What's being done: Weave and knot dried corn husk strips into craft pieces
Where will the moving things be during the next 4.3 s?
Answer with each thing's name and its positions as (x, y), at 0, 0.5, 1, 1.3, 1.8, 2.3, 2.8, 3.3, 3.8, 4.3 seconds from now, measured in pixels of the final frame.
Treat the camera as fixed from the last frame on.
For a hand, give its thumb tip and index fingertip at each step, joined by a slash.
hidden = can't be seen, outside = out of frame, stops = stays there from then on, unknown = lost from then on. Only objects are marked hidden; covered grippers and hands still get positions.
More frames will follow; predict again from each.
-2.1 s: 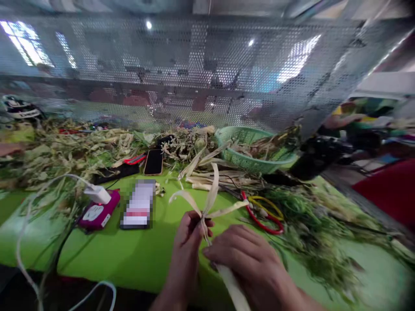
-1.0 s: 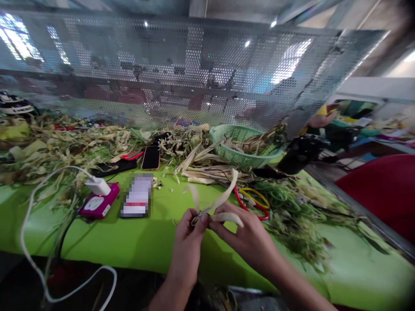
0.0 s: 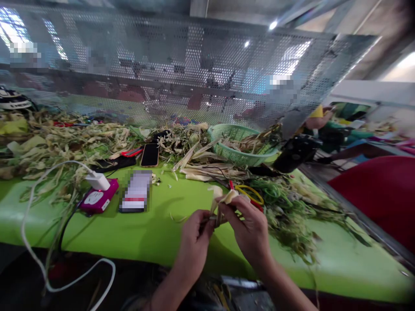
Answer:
knotted pale corn husk strips: (215, 214) (208, 208) (205, 207) (204, 207) (206, 213) (206, 210) (205, 210) (207, 215) (209, 216) (208, 219)
left hand: (216, 218)/(217, 221) (214, 210)/(212, 217) (208, 206)/(209, 209) (206, 206)/(207, 210) (211, 213)/(211, 217) (213, 220)/(216, 222) (214, 220)/(213, 223) (211, 223)/(205, 231) (210, 220)/(204, 227) (214, 221)/(207, 226)
right hand: (223, 206)/(219, 205) (223, 210)/(213, 196) (226, 223)/(215, 221) (214, 227)/(209, 226) (220, 216)/(214, 215) (213, 212)/(211, 214) (215, 227)/(206, 215) (214, 210)/(211, 216) (232, 199)/(229, 193) (217, 217)/(215, 221)

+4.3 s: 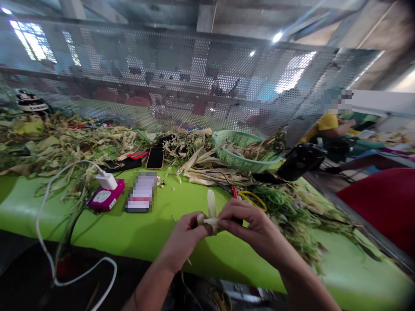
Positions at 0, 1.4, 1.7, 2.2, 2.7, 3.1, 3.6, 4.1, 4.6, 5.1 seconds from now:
knotted pale corn husk strips: (211, 222) (210, 227) (210, 230) (211, 221) (213, 221) (205, 224) (194, 200) (194, 199) (190, 201) (199, 208)
left hand: (217, 224)/(209, 229) (222, 235)/(218, 239) (219, 242)/(215, 245) (223, 232)/(218, 237) (225, 229)/(219, 236) (222, 226)/(218, 231) (198, 198)/(198, 199) (201, 201)/(201, 199) (191, 196)/(193, 201) (198, 201)/(200, 205)
right hand: (220, 220)/(218, 224) (220, 224)/(212, 222) (215, 229)/(205, 227) (221, 216)/(215, 213) (221, 213)/(213, 205) (212, 218)/(207, 217) (199, 225)/(198, 221) (203, 218)/(202, 221) (213, 243)/(215, 249) (202, 220)/(206, 223)

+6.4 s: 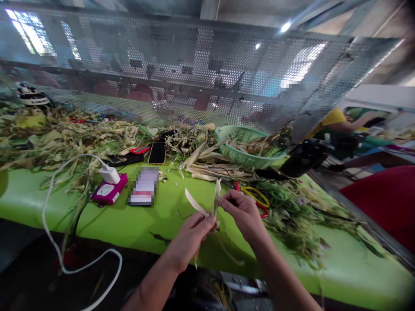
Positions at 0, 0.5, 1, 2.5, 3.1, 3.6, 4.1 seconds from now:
knotted pale corn husk strips: (213, 217) (219, 225) (220, 229) (208, 214) (210, 216) (203, 207) (199, 206)
left hand: (216, 216)/(217, 225) (228, 230)/(227, 232) (232, 240)/(233, 246) (207, 210)/(209, 215) (214, 215)/(212, 219) (202, 204)/(205, 203) (201, 206)/(203, 209)
right hand: (218, 198)/(225, 208) (204, 206)/(206, 209) (204, 194)/(207, 200) (216, 207)/(213, 209) (209, 202)/(213, 207) (205, 219)/(213, 228) (207, 220)/(212, 227)

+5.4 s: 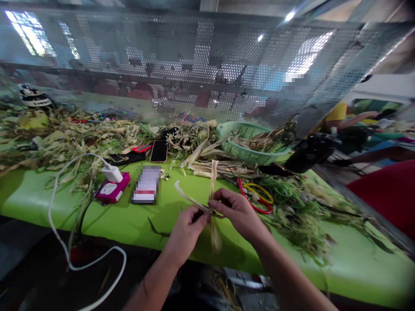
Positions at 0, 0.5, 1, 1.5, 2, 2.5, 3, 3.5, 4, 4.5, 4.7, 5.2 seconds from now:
knotted pale corn husk strips: (211, 210) (211, 210) (204, 216) (197, 202) (196, 201) (194, 197) (206, 210) (195, 201) (197, 200) (200, 201) (202, 203) (197, 201)
left hand: (214, 212)/(217, 209) (217, 213)/(217, 212) (218, 215)/(218, 213) (196, 195)/(201, 200) (196, 196)/(201, 198) (198, 197)/(197, 193) (212, 210)/(209, 214) (198, 201)/(200, 195) (201, 198)/(203, 195) (204, 202)/(206, 197) (206, 207)/(207, 202) (205, 201)/(203, 204)
right hand: (210, 201)/(212, 206) (208, 200)/(209, 201) (196, 203)/(194, 208) (205, 201)/(206, 207) (211, 195)/(211, 195) (203, 224)/(205, 229) (199, 212)/(189, 209) (208, 208)/(207, 210) (213, 209)/(205, 205) (210, 211)/(206, 209) (212, 203)/(210, 204) (210, 202)/(212, 203)

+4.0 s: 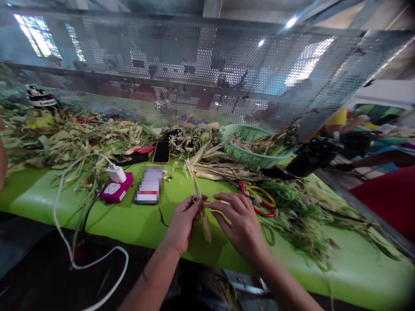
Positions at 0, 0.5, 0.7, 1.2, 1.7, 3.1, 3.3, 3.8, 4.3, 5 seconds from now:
knotted pale corn husk strips: (200, 202) (203, 203) (205, 205) (201, 202) (199, 202) (211, 205) (213, 207) (210, 206) (213, 213) (211, 210)
left hand: (204, 200)/(206, 197) (208, 204)/(209, 199) (209, 209)/(210, 204) (208, 203)/(206, 205) (204, 200)/(202, 200) (217, 206)/(218, 213) (217, 209)/(220, 215) (217, 205)/(212, 211) (213, 216)/(213, 216) (215, 215)/(212, 216)
right hand: (216, 211)/(208, 207) (214, 213)/(209, 211) (215, 205)/(213, 206) (213, 204)/(215, 205) (213, 216)/(214, 212) (220, 194)/(220, 190) (222, 189)/(219, 183) (221, 201)/(229, 210) (219, 210)/(226, 218) (217, 212)/(215, 214)

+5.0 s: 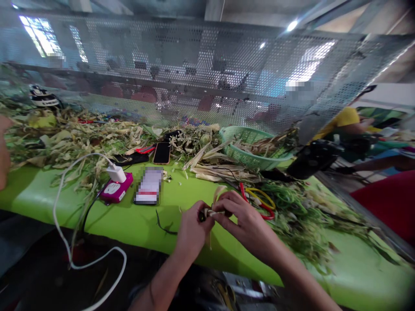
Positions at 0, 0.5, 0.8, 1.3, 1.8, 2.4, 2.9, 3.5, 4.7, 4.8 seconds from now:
knotted pale corn husk strips: (210, 212) (208, 214) (209, 213) (204, 201) (209, 201) (211, 200) (207, 202) (207, 203) (204, 206) (205, 207)
left hand: (214, 216)/(211, 218) (214, 216)/(211, 221) (213, 217)/(211, 220) (209, 200)/(207, 200) (205, 204)/(213, 200) (206, 211)/(217, 197) (207, 214)/(216, 209) (200, 213)/(216, 204) (205, 205)/(204, 202) (206, 205)/(207, 203)
right hand: (216, 213)/(214, 215) (213, 212)/(213, 216) (216, 212)/(214, 214) (210, 217)/(214, 210) (217, 211)/(216, 200) (213, 206)/(216, 192) (212, 205)/(210, 194) (212, 205)/(210, 199) (210, 211)/(208, 216) (210, 210)/(208, 215)

